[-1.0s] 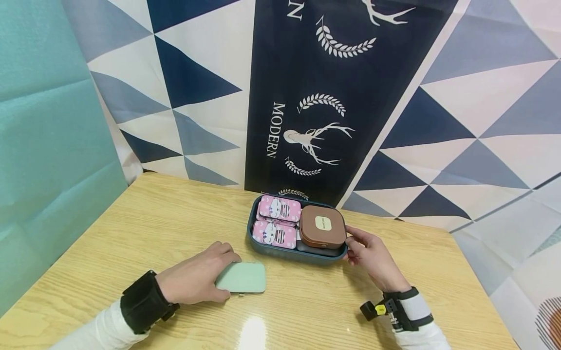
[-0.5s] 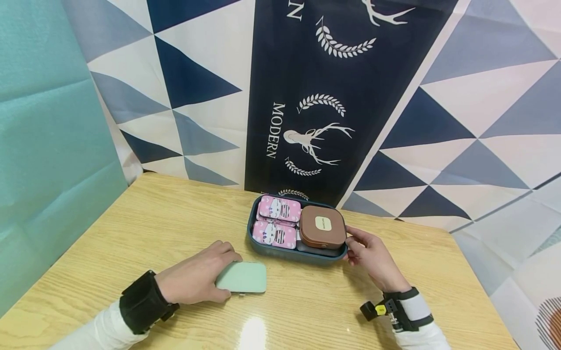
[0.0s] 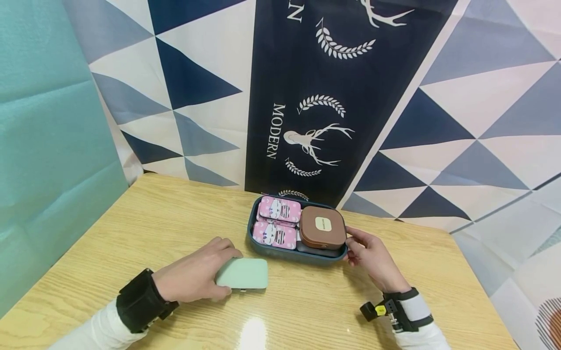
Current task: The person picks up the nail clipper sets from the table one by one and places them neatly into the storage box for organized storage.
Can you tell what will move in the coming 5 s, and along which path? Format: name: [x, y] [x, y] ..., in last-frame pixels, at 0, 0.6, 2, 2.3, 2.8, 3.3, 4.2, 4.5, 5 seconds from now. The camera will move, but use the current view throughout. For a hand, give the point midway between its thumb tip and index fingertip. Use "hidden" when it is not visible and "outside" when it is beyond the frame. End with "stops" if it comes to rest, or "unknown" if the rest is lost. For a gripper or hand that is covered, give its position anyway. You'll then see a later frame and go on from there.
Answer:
mint green nail clipper case: [242, 274] [242, 267] [249, 245] [252, 240] [256, 234] [260, 229] [268, 227] [272, 227] [274, 229]
left hand: [246, 275] [245, 268] [251, 245] [253, 241] [258, 235] [263, 229] [272, 227] [275, 227] [277, 228]

